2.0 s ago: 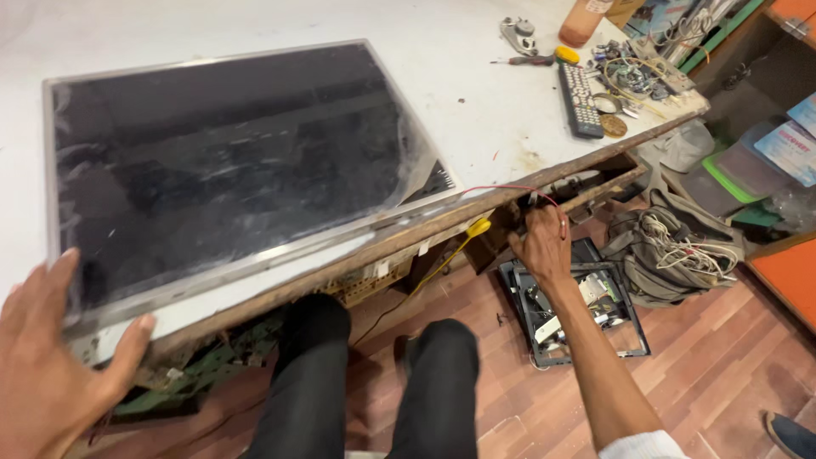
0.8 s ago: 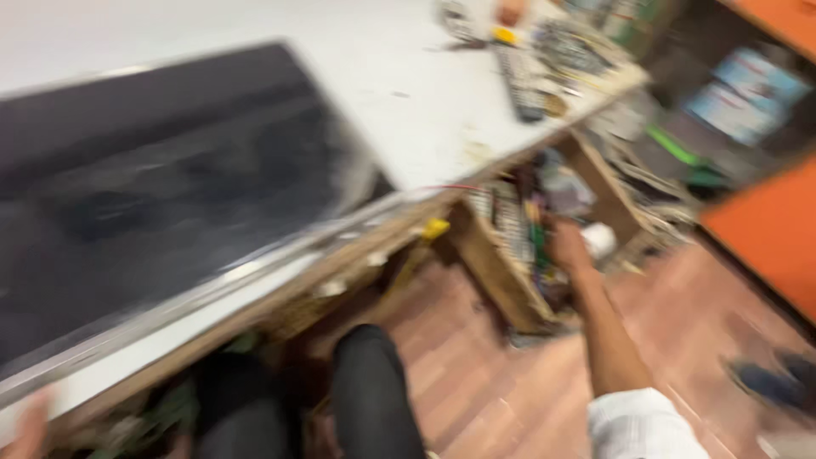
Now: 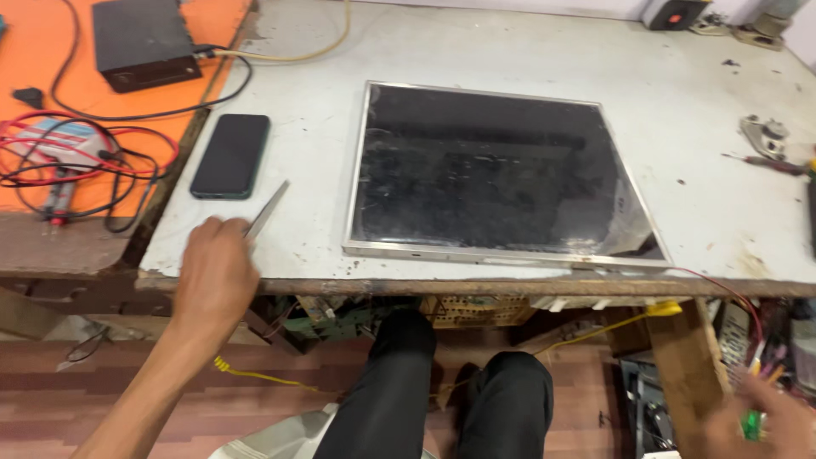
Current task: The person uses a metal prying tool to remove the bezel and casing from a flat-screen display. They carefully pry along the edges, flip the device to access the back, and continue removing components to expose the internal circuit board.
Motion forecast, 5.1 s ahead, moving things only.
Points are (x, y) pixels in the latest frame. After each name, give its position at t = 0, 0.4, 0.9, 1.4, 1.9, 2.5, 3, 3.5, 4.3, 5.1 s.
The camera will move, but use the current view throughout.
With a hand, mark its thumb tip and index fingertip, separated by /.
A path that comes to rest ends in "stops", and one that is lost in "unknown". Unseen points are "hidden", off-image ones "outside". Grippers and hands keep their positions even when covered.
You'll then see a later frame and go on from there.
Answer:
metal-framed LCD panel: (495, 170) (495, 170) (485, 172) (473, 230) (471, 250) (520, 250) (559, 124) (529, 66) (530, 77) (520, 78)
metal tweezers: (265, 212) (469, 340) hidden hidden hidden hidden hidden (759, 63) outside (691, 4)
left hand: (246, 244)/(248, 228) (419, 373)/(425, 342) (383, 292)/(390, 232) (374, 317)/(383, 301) (436, 355)/(432, 311) (475, 342)/(463, 282) (547, 27)/(497, 14) outside outside outside

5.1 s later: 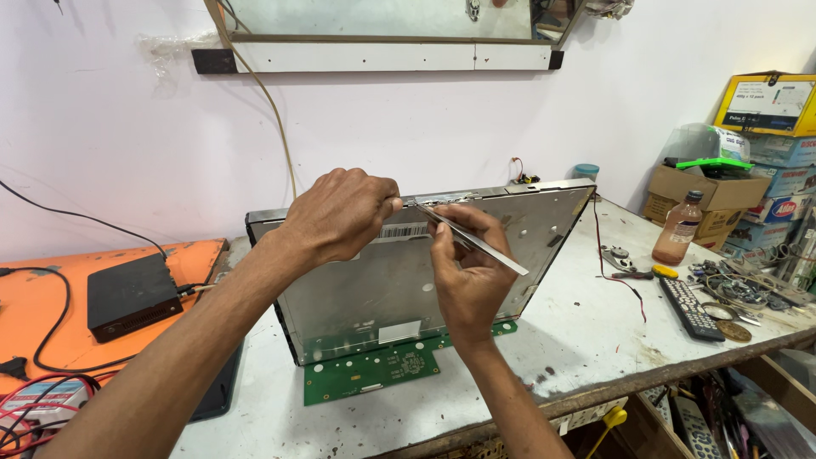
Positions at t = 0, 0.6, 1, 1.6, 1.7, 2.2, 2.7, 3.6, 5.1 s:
metal tweezers: (472, 238) (473, 198) (473, 164) (484, 204) (503, 238) (543, 246) (528, 242) (532, 197) (564, 191)
left hand: (398, 202)/(380, 221) (399, 202)/(381, 222) (404, 201)/(383, 224) (414, 201)/(395, 215) (413, 202)/(392, 216) (415, 201)/(392, 217) (417, 200)/(395, 217) (411, 199)/(391, 212) (461, 181)/(443, 194)
right hand: (441, 228)/(453, 208) (439, 204)/(447, 177) (440, 184)/(436, 170) (453, 202)/(453, 192) (468, 215)/(470, 205) (512, 224)/(519, 213) (497, 218)/(502, 205) (497, 191)/(494, 183) (501, 163)/(502, 160)

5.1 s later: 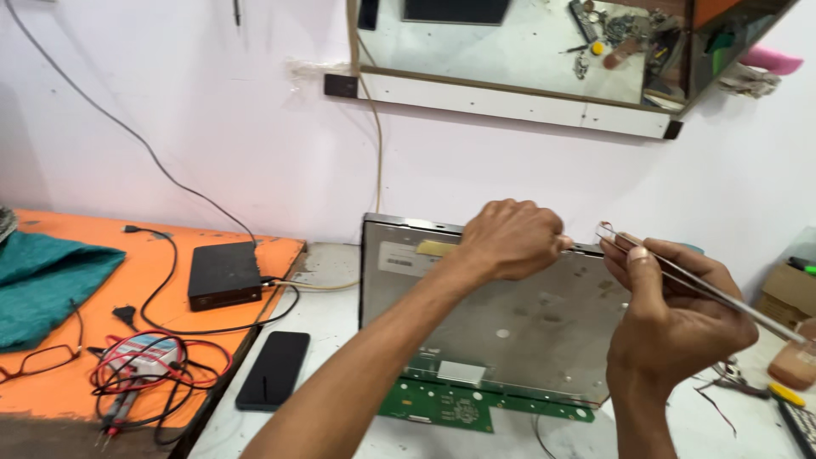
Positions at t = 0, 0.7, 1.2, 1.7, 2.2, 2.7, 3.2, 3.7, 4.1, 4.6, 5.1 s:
metal-framed LCD panel: (491, 319) (476, 320) (476, 315) (491, 316) (492, 316) (489, 318) (492, 313) (519, 317) (539, 324) (568, 328) (567, 327)
metal tweezers: (701, 286) (626, 271) (811, 353) (801, 343) (795, 343) (787, 311) (801, 274) (800, 280) outside (750, 427) (713, 415)
left hand: (565, 245)/(541, 253) (549, 248)/(540, 251) (550, 248)/(527, 260) (531, 254)/(507, 260) (532, 252)/(508, 257) (531, 252)/(509, 258) (544, 245)/(518, 251) (681, 274)/(635, 278) (670, 272)/(632, 273) (664, 279)/(626, 276) (662, 278)/(627, 273)
right hand: (628, 241)/(630, 238) (577, 239)/(586, 230) (785, 333)/(793, 322) (752, 309)/(756, 299) (746, 307)/(750, 297) (737, 289)/(737, 279) (743, 270)/(736, 264) (745, 273)/(740, 267) (811, 314)/(807, 305) (725, 392)/(726, 383) (703, 382)/(704, 370)

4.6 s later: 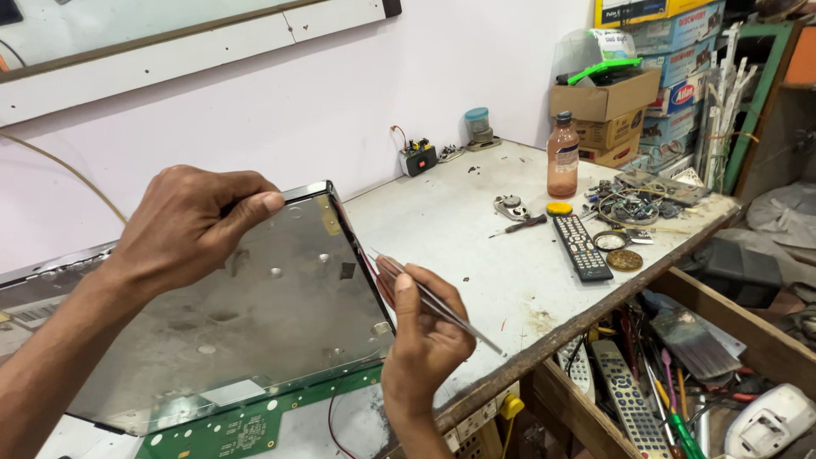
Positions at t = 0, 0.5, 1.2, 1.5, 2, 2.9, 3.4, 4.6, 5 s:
metal-framed LCD panel: (185, 325) (178, 326) (137, 340) (133, 338) (131, 338) (132, 339) (157, 340) stops
metal tweezers: (436, 303) (407, 310) (368, 321) (346, 324) (354, 322) (419, 254) (463, 309) (424, 372) (428, 370)
left hand: (278, 198)/(271, 208) (275, 199)/(269, 205) (278, 189)/(274, 206) (277, 189)/(273, 208) (276, 192)/(271, 213) (266, 188)/(264, 199) (273, 184)/(270, 201) stops
right hand: (404, 282)/(406, 270) (386, 282)/(390, 266) (350, 278)/(364, 265) (338, 276)/(353, 263) (340, 276)/(360, 261) (376, 242)/(375, 232) (437, 294)/(434, 283) (404, 350)/(411, 336) (405, 346)/(411, 334)

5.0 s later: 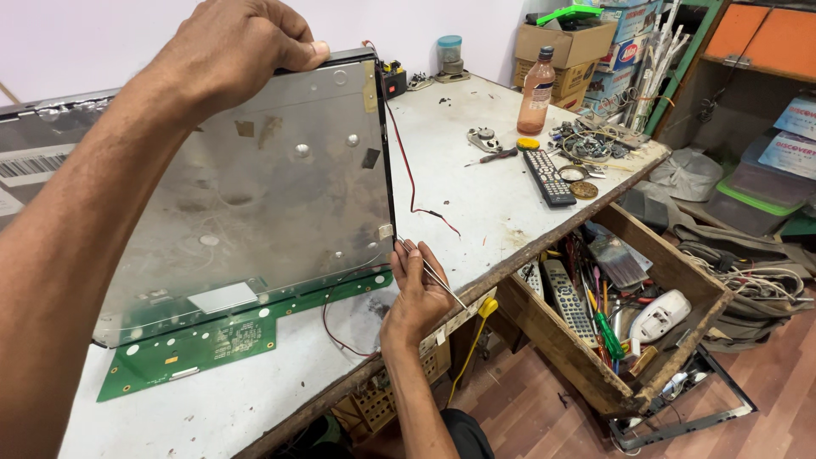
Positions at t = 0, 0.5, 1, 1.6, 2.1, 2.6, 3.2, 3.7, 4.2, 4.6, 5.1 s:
metal-framed LCD panel: (189, 214) (187, 215) (178, 216) (172, 221) (161, 216) (197, 210) (164, 226) (149, 345) (146, 450) (192, 425) (250, 389)
metal tweezers: (433, 274) (430, 270) (443, 247) (467, 270) (445, 241) stops
left hand: (322, 53)/(298, 90) (321, 53)/(297, 91) (321, 55)/(310, 74) (318, 56)/(314, 58) (314, 58)/(315, 71) (232, 10)/outside outside outside outside outside outside
right hand: (415, 252)/(418, 243) (410, 251)/(411, 242) (420, 238)/(416, 229) (454, 251)/(454, 238) (462, 151)/(464, 114) (383, 37)/(372, 43) (398, 49)/(377, 47) (487, 194)/(464, 156) (521, 333)/(488, 276) (499, 381)/(476, 323) (493, 358)/(473, 317)

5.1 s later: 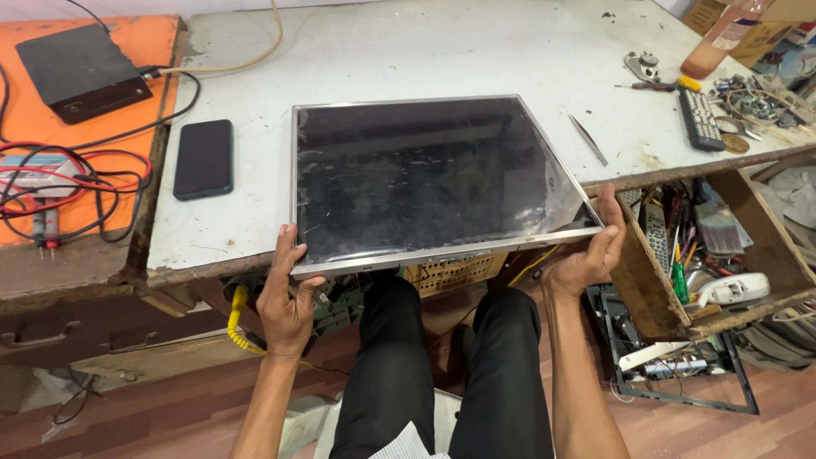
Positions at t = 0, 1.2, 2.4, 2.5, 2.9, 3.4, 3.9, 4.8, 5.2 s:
metal-framed LCD panel: (427, 176) (432, 194) (444, 203) (447, 207) (444, 199) (445, 198) (450, 202) (439, 207) (436, 205)
metal tweezers: (588, 139) (677, 151) (430, 299) (419, 294) (420, 283) (422, 280) (427, 279) (429, 281) (435, 276)
left hand: (327, 278)/(304, 244) (378, 284)/(372, 255) (379, 269)/(375, 261) (393, 276)/(388, 261) (397, 266)/(390, 256) (395, 260)/(384, 259) (402, 267)/(391, 262) (333, 301)/(322, 270) (319, 297)/(314, 264)
right hand: (618, 226)/(608, 195) (661, 180)/(668, 168) (428, 321)/(420, 303) (428, 317)/(419, 299) (426, 302)/(427, 290) (425, 291)/(428, 283) (429, 289)/(432, 282) (424, 294)/(426, 291) (427, 289)/(431, 285)

